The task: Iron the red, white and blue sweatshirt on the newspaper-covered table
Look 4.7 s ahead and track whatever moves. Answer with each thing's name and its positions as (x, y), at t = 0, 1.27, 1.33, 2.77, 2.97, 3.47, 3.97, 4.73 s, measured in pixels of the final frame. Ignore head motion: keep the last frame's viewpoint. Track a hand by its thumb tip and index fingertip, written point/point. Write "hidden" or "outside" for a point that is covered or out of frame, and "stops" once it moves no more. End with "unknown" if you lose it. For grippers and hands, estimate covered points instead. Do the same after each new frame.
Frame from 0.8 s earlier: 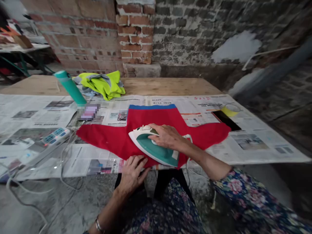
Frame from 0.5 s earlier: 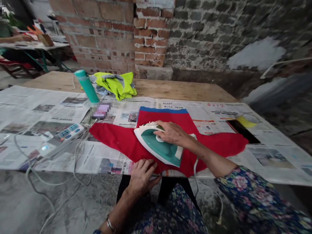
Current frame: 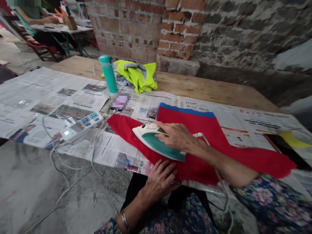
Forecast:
teal and white steam iron: (161, 141) (145, 127) (154, 127) (208, 176) (212, 170) (260, 152) (233, 123) (285, 172)
left hand: (179, 183)/(176, 172) (173, 173)/(175, 166) (174, 174)/(175, 167) (176, 174)/(168, 165) (176, 174)/(169, 162) (204, 181)/(198, 163) (222, 193)/(229, 174) (219, 187)/(227, 173)
right hand: (156, 135)/(152, 125) (139, 120)/(139, 112) (148, 120)/(146, 112) (209, 169)/(202, 148) (213, 162)/(206, 143) (257, 143)/(256, 131) (235, 115)/(232, 109) (293, 159)/(295, 150)

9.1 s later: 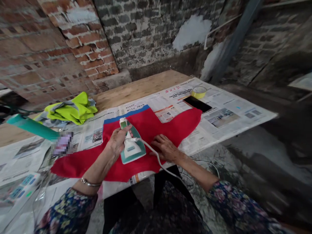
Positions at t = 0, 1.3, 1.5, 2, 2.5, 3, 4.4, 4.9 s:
teal and white steam iron: hidden hidden (100, 140) (108, 147) (103, 140) (136, 160) (58, 189) (73, 174)
right hand: (149, 153)/(149, 146) (150, 152)/(148, 140) (151, 152)/(149, 140) (152, 152)/(149, 140) (151, 151)/(149, 140) (161, 140)/(158, 131) stops

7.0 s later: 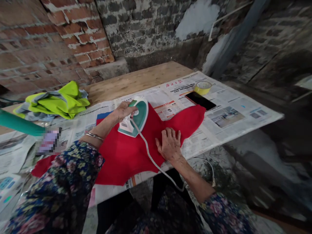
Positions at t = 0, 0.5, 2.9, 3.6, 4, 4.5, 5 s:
teal and white steam iron: (134, 117) (114, 151) (136, 139) (136, 141) (136, 141) (151, 143) (145, 156)
left hand: (137, 110)/(135, 109) (118, 145)/(111, 148) unknown
right hand: (157, 137)/(160, 133) (157, 137)/(159, 132) (164, 137)/(161, 133) (129, 128)/(136, 132) (123, 137)/(124, 134) (138, 138)/(145, 139) (132, 153)/(134, 144)

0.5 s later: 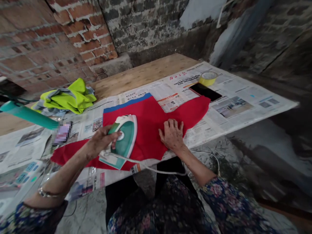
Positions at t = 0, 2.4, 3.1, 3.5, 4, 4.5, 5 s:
teal and white steam iron: (119, 141) (140, 131) (139, 132) (139, 132) (154, 134) (148, 145) (181, 130)
right hand: (160, 129)/(162, 124) (167, 129)/(164, 125) (133, 119)/(140, 123) (127, 127)/(128, 125) (141, 129)/(148, 129) (136, 141)/(138, 133) (173, 121)/(174, 116)

